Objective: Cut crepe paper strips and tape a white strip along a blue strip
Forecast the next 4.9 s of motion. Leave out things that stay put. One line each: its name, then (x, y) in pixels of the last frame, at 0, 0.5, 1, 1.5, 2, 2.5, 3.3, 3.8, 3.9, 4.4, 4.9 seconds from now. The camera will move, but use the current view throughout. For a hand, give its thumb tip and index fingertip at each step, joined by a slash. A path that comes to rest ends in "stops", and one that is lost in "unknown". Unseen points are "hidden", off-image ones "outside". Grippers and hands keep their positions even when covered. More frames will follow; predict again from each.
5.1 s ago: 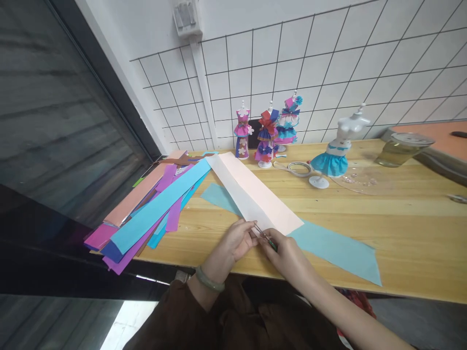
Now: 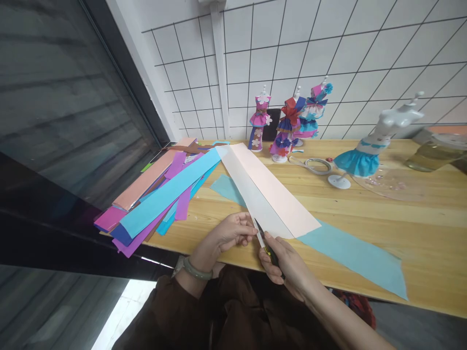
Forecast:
black and yellow scissors: (267, 246) (264, 239) (264, 239) (263, 235) (260, 232) (260, 231) (260, 230) (256, 223) (256, 223) (254, 220) (252, 218)
left hand: (260, 233)/(261, 223) (260, 232)/(261, 223) (260, 233)/(261, 223) (261, 232)/(262, 221) (260, 232)/(261, 220) (259, 232)/(261, 220) (255, 222)/(255, 212) (254, 223)/(254, 210) stops
right hand: (263, 233)/(265, 247) (263, 231)/(263, 244) (261, 230)/(261, 240) (261, 227)/(261, 238) (260, 226)/(261, 238) (260, 226)/(261, 239) (259, 224)/(260, 234) (256, 218)/(256, 230) (255, 218)/(255, 230) (254, 216)/(255, 229) (253, 214)/(255, 234)

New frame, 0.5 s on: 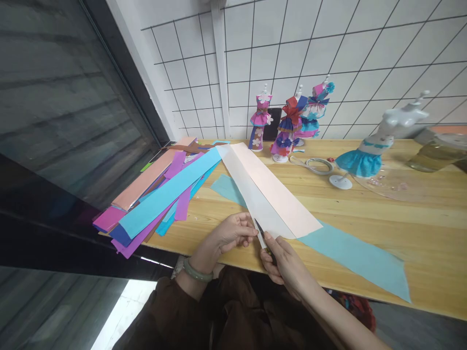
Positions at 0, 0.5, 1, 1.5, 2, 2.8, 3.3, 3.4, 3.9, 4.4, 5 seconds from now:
black and yellow scissors: (265, 240) (265, 240) (264, 236) (261, 233) (261, 232) (261, 231) (257, 224) (256, 224) (254, 220) (252, 218) (252, 215)
left hand: (261, 233)/(262, 224) (261, 234)/(262, 224) (262, 233)/(263, 222) (261, 233)/(262, 221) (261, 233)/(262, 221) (256, 223)/(256, 213) (255, 224)/(255, 211) stops
right hand: (264, 232)/(264, 245) (262, 231)/(262, 241) (263, 228)/(262, 239) (262, 227)/(262, 239) (261, 227)/(262, 240) (260, 225)/(261, 235) (257, 219)/(257, 231) (256, 219)/(256, 231) (255, 217)/(256, 230) (254, 215)/(256, 235) (253, 212)/(254, 233)

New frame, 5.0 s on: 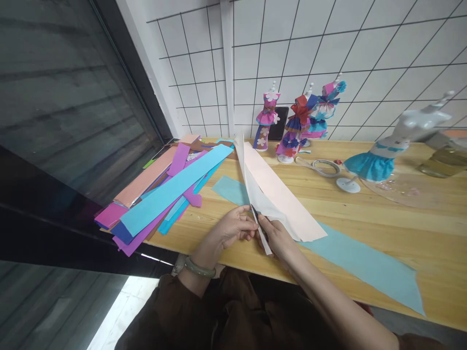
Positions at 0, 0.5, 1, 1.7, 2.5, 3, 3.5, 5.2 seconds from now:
pale peach-white crepe paper sheet: (275, 193) (275, 193) (275, 193) (276, 192) (279, 192) (279, 192) (278, 193) (290, 201)
black and yellow scissors: (258, 217) (258, 216) (256, 214) (255, 211) (348, 220) (375, 225) (418, 240) (418, 240)
thin white paper offcut: (262, 234) (261, 234) (259, 232) (259, 231) (223, 212) (203, 193) (176, 205) (176, 205)
left hand: (261, 228)/(258, 210) (261, 229)/(259, 212) (259, 229)/(260, 213) (259, 229)/(260, 213) (225, 210)/(224, 198) (199, 187)/(203, 184) (245, 201)/(247, 196) (275, 207)/(276, 204)
right hand: (259, 213)/(259, 235) (259, 212)/(256, 234) (255, 210)/(256, 222) (256, 208)/(254, 215) (346, 226)/(340, 220) (342, 222)/(338, 218) (309, 205)/(309, 212) (327, 216)/(308, 211)

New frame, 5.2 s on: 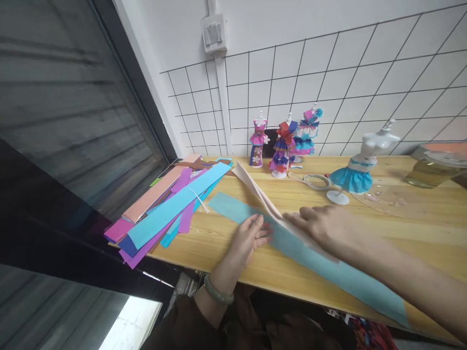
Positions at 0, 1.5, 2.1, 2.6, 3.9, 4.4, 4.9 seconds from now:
pale peach-white crepe paper sheet: (277, 213) (303, 228) (280, 219) (279, 218) (274, 216) stops
left hand: (262, 218)/(266, 216) (259, 214)/(257, 214) (252, 227)/(250, 229) (264, 241)/(267, 233) (270, 237)/(271, 242) (270, 232)/(273, 235) (272, 233)/(273, 231)
right hand: (307, 225)/(292, 221) (353, 218)/(360, 229) (324, 200)/(323, 203) (323, 257)/(312, 246) (366, 263)/(356, 262) (373, 260)/(372, 269) (374, 260)/(381, 272)

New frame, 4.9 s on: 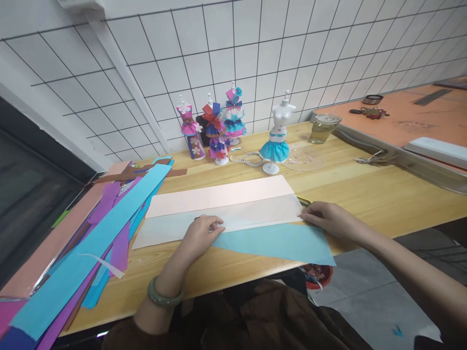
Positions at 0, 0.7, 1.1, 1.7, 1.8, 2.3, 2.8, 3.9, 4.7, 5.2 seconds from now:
light blue crepe paper strip: (264, 240) (264, 240) (264, 240) (264, 240) (264, 240) (264, 240) (264, 240) (258, 241) (291, 228) (326, 200)
left hand: (223, 228)/(224, 225) (222, 229)/(224, 224) (223, 230)/(224, 224) (222, 230)/(224, 224) (223, 230)/(224, 224) (223, 230)/(224, 224) (223, 230)/(224, 224) (222, 230)/(225, 225) (223, 231)/(227, 227) (224, 232)/(227, 236)
right hand: (302, 217)/(308, 223) (302, 217)/(309, 224) (302, 216)/(309, 224) (302, 217)/(311, 224) (303, 217)/(309, 222) (294, 241)/(280, 226) (259, 253)/(252, 229) (296, 266)/(284, 248) (354, 238)/(337, 226) (383, 176)/(372, 183)

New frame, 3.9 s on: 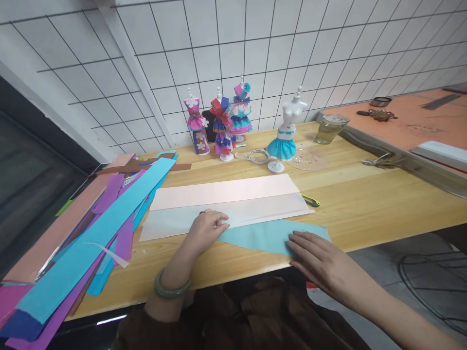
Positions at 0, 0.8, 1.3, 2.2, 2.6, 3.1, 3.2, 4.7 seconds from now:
light blue crepe paper strip: (264, 236) (294, 225) (330, 200) (322, 201) stops
left hand: (227, 225)/(230, 220) (228, 226)/(232, 222) (230, 227)/(232, 230) (230, 226)/(229, 230) (228, 224)/(223, 231) stops
right hand: (300, 263)/(289, 245) (360, 238)/(342, 225) (391, 178)/(379, 185) (293, 219)/(286, 216) (293, 217)/(287, 214) (293, 217)/(288, 214) (292, 217)/(287, 214) (279, 252)/(273, 225)

